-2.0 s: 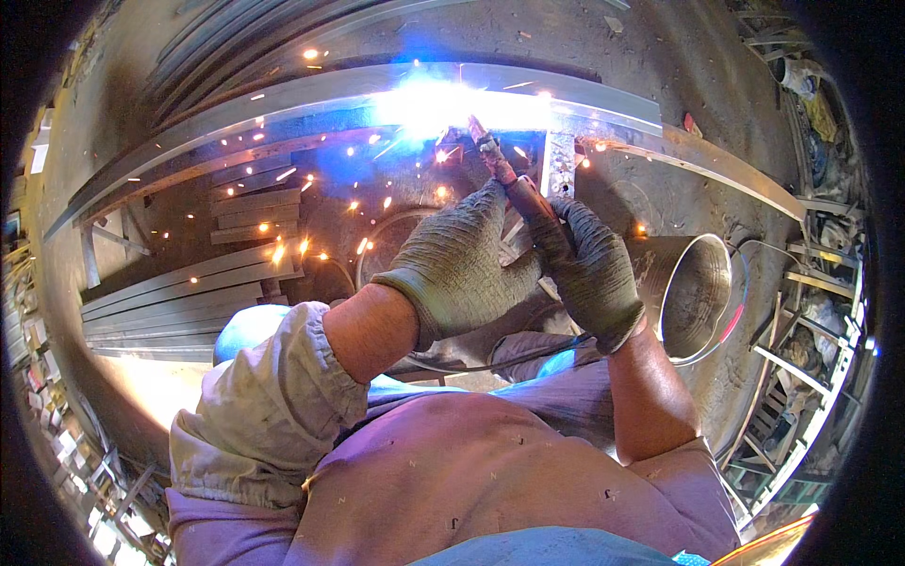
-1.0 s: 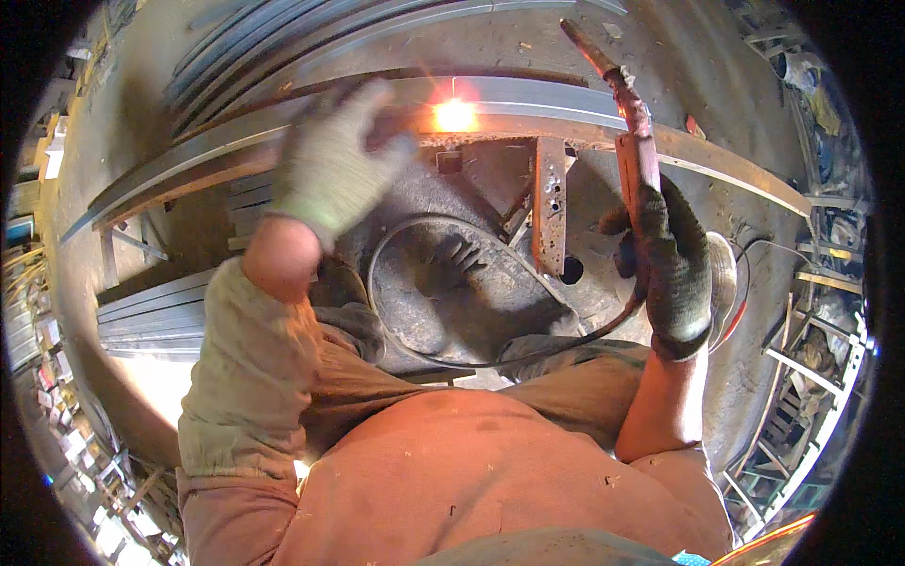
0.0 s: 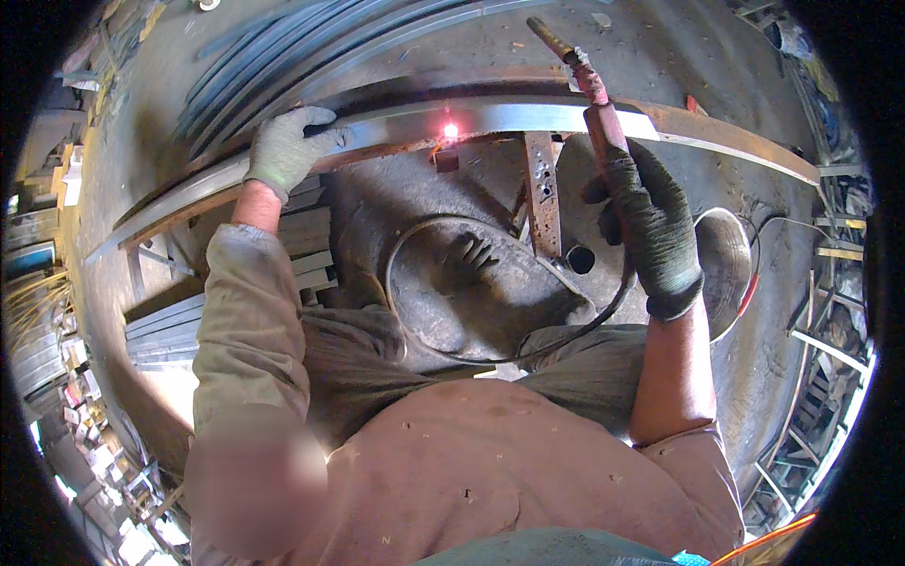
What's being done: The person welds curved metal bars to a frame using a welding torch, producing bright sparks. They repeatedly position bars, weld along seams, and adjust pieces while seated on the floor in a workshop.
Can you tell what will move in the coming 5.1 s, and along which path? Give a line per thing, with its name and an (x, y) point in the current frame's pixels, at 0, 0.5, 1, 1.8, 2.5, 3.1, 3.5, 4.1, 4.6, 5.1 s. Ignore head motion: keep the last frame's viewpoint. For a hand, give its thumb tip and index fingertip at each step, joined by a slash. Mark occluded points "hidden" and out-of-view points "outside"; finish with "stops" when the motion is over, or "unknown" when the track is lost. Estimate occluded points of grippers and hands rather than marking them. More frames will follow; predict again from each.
red-handled welding torch: (604, 127) (593, 134) (597, 132) (575, 135) (533, 177) (530, 173) (532, 174) (537, 174) (537, 170) (543, 164)
long silver square metal tube: (389, 129) (387, 126) (391, 123) (390, 110) stops
left hand: (338, 135)/(324, 119) (350, 129)/(333, 109) (344, 149)/(337, 111) (348, 131)/(337, 84) (535, 264)/(512, 166) (536, 266)/(508, 155) (536, 266)/(511, 155) (538, 268)/(508, 162) (542, 270)/(512, 162) (545, 261)/(519, 152)
right hand: (612, 151)/(595, 150) (596, 162)/(581, 163) (606, 162)/(591, 157) (585, 163)/(577, 146) (556, 205)/(536, 176) (553, 210)/(534, 174) (556, 205)/(541, 175) (555, 201)/(539, 178) (554, 198)/(537, 173) (565, 206)/(550, 172)

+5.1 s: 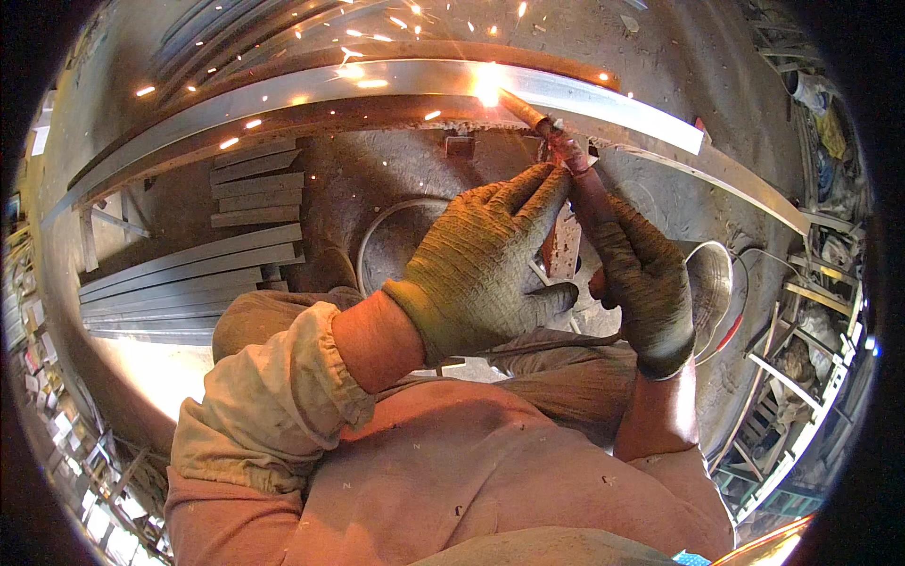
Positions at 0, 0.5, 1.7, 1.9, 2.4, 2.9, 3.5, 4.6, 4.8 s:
red-handled welding torch: (585, 184) (584, 172) (584, 168) (582, 169) (598, 165) (596, 176) (581, 178) stops
left hand: (569, 292)/(564, 165) (568, 275)/(564, 151) (564, 275)/(553, 148) (558, 270)/(556, 149) (559, 271)/(569, 158) (561, 278)/(563, 164) (559, 279)/(547, 157) (558, 283)/(546, 163) (556, 279)/(549, 167)
right hand: (598, 234)/(586, 191) (591, 204)/(587, 180) (593, 213)/(584, 191) (593, 210)/(580, 189) (593, 233)/(582, 192) (612, 211)/(603, 190) (592, 214)/(577, 190) stops

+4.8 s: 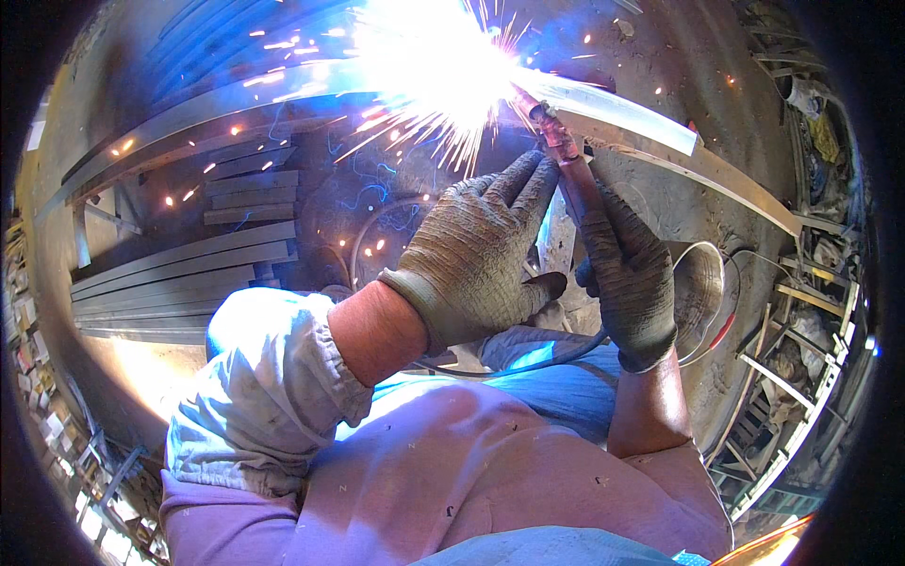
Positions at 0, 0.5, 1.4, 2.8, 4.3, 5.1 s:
red-handled welding torch: (574, 178) (574, 179) (574, 183) (574, 186) (575, 190) (589, 160)
left hand: (552, 276)/(545, 165) (548, 282)/(542, 163) (552, 282)/(541, 166) (549, 287)/(542, 171) (554, 287)/(546, 175) (561, 264)/(558, 152)
right hand: (588, 214)/(574, 183) (587, 214)/(570, 189) (586, 220)/(577, 191) (585, 214)/(570, 198) (588, 219)/(571, 193) (600, 188)/(585, 164)

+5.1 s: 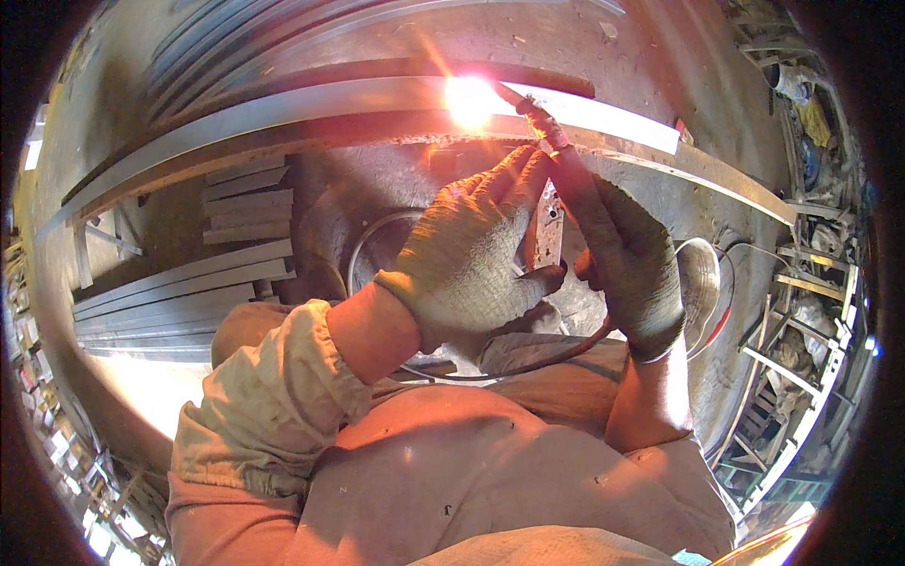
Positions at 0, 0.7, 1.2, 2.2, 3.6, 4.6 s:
red-handled welding torch: (568, 167) (574, 165) (572, 165) (588, 157) (605, 166) (601, 161)
left hand: (547, 270)/(538, 162) (552, 274)/(543, 155) (551, 272)/(540, 153) (504, 313)/(524, 233) (298, 95)/(282, 81) (316, 127)/(314, 79)
right hand: (580, 194)/(565, 172) (583, 192)/(573, 178) (586, 193)/(572, 176) (599, 189)/(587, 178) (617, 198)/(601, 183) (613, 196)/(598, 179)

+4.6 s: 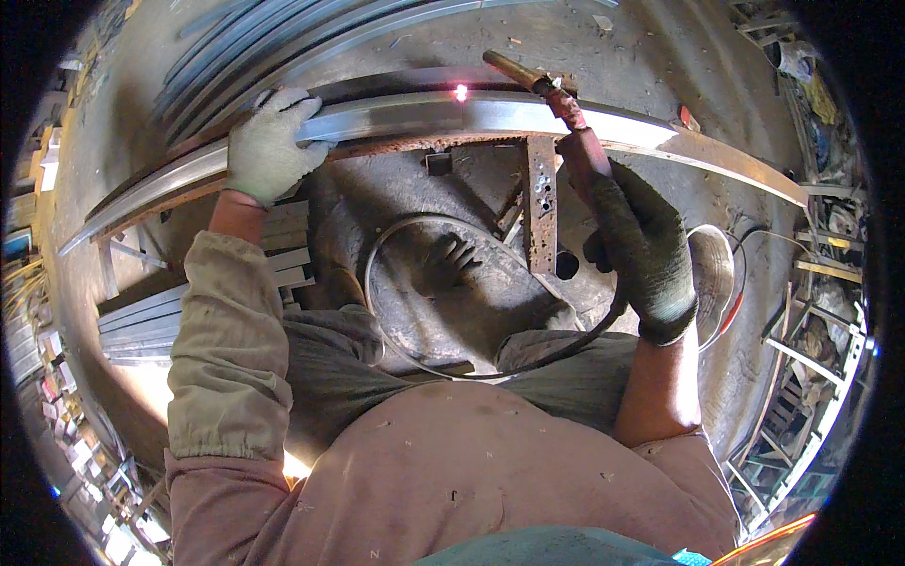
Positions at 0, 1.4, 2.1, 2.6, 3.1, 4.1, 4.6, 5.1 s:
red-handled welding torch: (584, 150) (553, 168) (553, 166) (552, 168) stops
left hand: (321, 141)/(316, 98) (535, 258)/(529, 152) (548, 262)/(529, 146) (549, 269)/(523, 160) (547, 265)/(520, 156) (544, 265)/(522, 156) (544, 267)/(523, 154) (548, 266)/(525, 162)
right hand: (596, 182)/(585, 168) (561, 193)/(561, 165) (565, 195)/(552, 175) (565, 193)/(549, 171) (562, 193)/(550, 184) (565, 203)/(550, 191) (563, 197)/(547, 168) (566, 197)/(554, 182)

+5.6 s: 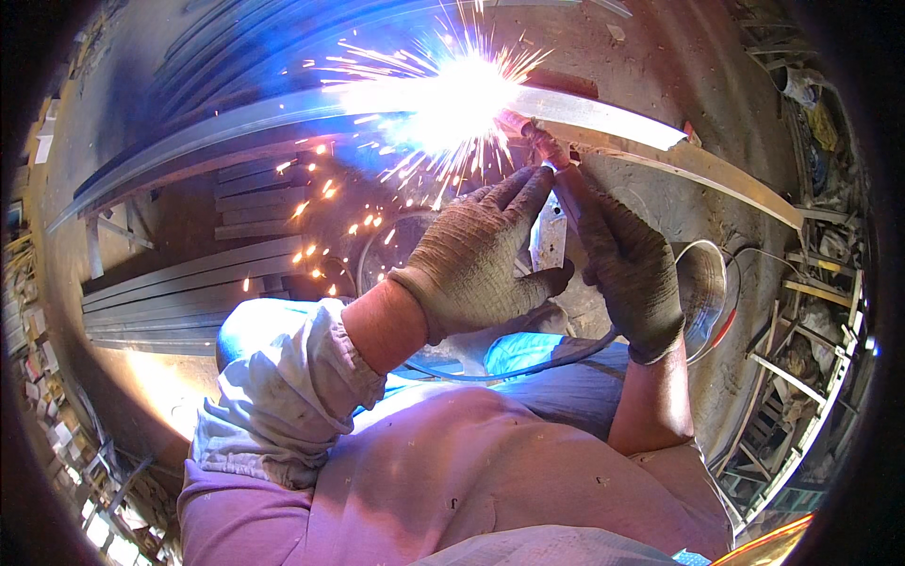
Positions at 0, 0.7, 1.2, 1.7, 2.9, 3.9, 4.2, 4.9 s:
red-handled welding torch: (570, 184) (570, 186) (572, 189) (571, 191) (571, 193) (595, 167) stops
long silver square metal tube: (396, 96) (396, 96) (396, 96) (396, 96) (396, 96) (396, 96) (393, 96) (397, 115)
left hand: (557, 276)/(546, 165) (558, 276)/(541, 166) (554, 282)/(552, 165) (550, 282)/(537, 175) (557, 282)/(539, 179) (383, 146)/(374, 78) (327, 118)/(317, 75) (332, 129)/(332, 95)
right hand: (583, 212)/(566, 192) (583, 215)/(565, 191) (583, 218)/(569, 193) (585, 210)/(569, 205) (583, 215)/(567, 203) (601, 205)/(598, 179) (606, 205)/(602, 181) (603, 201)/(595, 175)

